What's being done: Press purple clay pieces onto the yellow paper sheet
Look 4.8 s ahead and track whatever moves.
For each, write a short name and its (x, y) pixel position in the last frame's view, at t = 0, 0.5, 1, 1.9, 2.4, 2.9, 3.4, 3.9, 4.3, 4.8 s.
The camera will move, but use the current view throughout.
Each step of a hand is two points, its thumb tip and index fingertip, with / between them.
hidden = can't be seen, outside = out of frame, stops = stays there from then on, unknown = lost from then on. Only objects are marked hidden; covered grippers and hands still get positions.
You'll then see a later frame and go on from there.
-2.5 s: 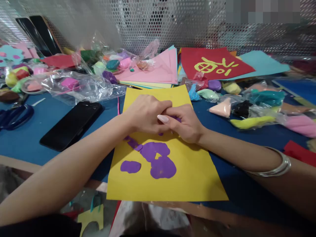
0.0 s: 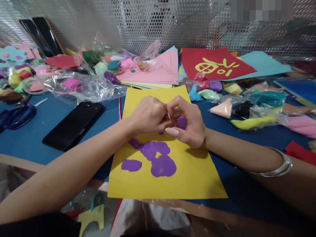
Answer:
left hand: (173, 118)/(160, 122) (173, 127)/(156, 125) (168, 124)/(159, 126) (176, 127)/(158, 125) (173, 123)/(161, 124) (170, 128)/(158, 126) (174, 128)/(158, 124) (170, 122)/(161, 123) (172, 132)/(157, 124) (171, 131)/(159, 125)
right hand: (164, 132)/(174, 119) (162, 144)/(169, 132) (163, 143)/(166, 131) (165, 138)/(167, 132) (161, 135)/(167, 130) (160, 139)/(165, 135) (161, 137)/(168, 134) (160, 134)/(167, 132) (158, 138)/(168, 137) (159, 135)/(167, 135)

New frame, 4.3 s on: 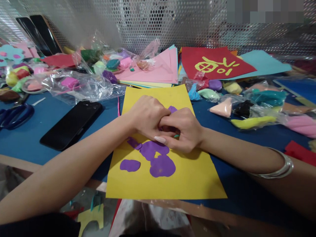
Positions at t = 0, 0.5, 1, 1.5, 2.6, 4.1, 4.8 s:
left hand: (172, 132)/(157, 124) (170, 131)/(159, 125) (172, 130)/(158, 123) (172, 125)/(157, 123) (169, 124)/(156, 122) stops
right hand: (157, 138)/(167, 137) (158, 135)/(166, 135) (159, 134)/(165, 134) (158, 132)/(165, 133) (154, 132)/(165, 133) (153, 130)/(165, 133) (153, 129)/(165, 133)

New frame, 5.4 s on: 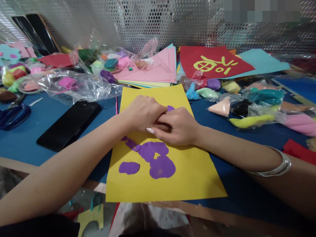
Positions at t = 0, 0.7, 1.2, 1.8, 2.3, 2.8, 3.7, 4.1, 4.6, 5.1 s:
left hand: (167, 124)/(154, 121) (168, 123)/(155, 119) (167, 123)/(155, 119) (166, 123)/(155, 119) (165, 122)/(155, 119) (164, 119)/(158, 116) (164, 112)/(164, 108) (174, 118)/(161, 111) (166, 109)/(163, 110) (174, 116)/(167, 100)
right hand: (150, 129)/(162, 132) (149, 129)/(162, 132) (149, 129)/(163, 132) (149, 129)/(163, 132) (149, 129)/(163, 132) (152, 123)/(161, 127) (160, 113)/(160, 121) (172, 98)/(165, 116) (163, 107)/(163, 122) (164, 108)/(155, 109)

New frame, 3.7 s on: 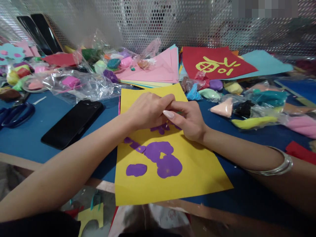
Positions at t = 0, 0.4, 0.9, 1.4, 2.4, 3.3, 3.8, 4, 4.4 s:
left hand: (166, 112)/(167, 108) (176, 118)/(163, 111) (169, 109)/(166, 110) (177, 116)/(170, 100) (172, 113)/(168, 105) (169, 109)/(169, 102) (173, 119)/(166, 111) (173, 119)/(165, 111) (171, 118)/(164, 112)
right hand: (164, 113)/(163, 121) (176, 98)/(168, 116) (166, 107)/(166, 122) (167, 107)/(158, 109) (164, 107)/(162, 119) (165, 105)/(163, 117) (162, 111)/(161, 122) (162, 110)/(162, 122) (161, 111)/(162, 126)

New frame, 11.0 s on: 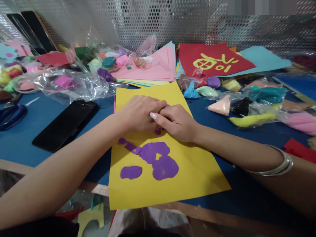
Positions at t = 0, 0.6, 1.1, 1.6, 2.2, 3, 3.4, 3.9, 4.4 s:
left hand: (159, 120)/(158, 114) (158, 118)/(158, 116) (164, 119)/(158, 115) (170, 121)/(161, 117) (163, 118)/(159, 116) (175, 118)/(159, 117) (176, 117)/(160, 117) (173, 118)/(157, 118) (168, 119)/(155, 119)
right hand: (151, 115)/(160, 128) (151, 114)/(160, 128) (155, 113)/(164, 128) (160, 111)/(165, 131) (155, 122)/(159, 129) (157, 121)/(158, 131) (157, 122)/(158, 129) (158, 119)/(164, 133) (154, 120)/(161, 132)

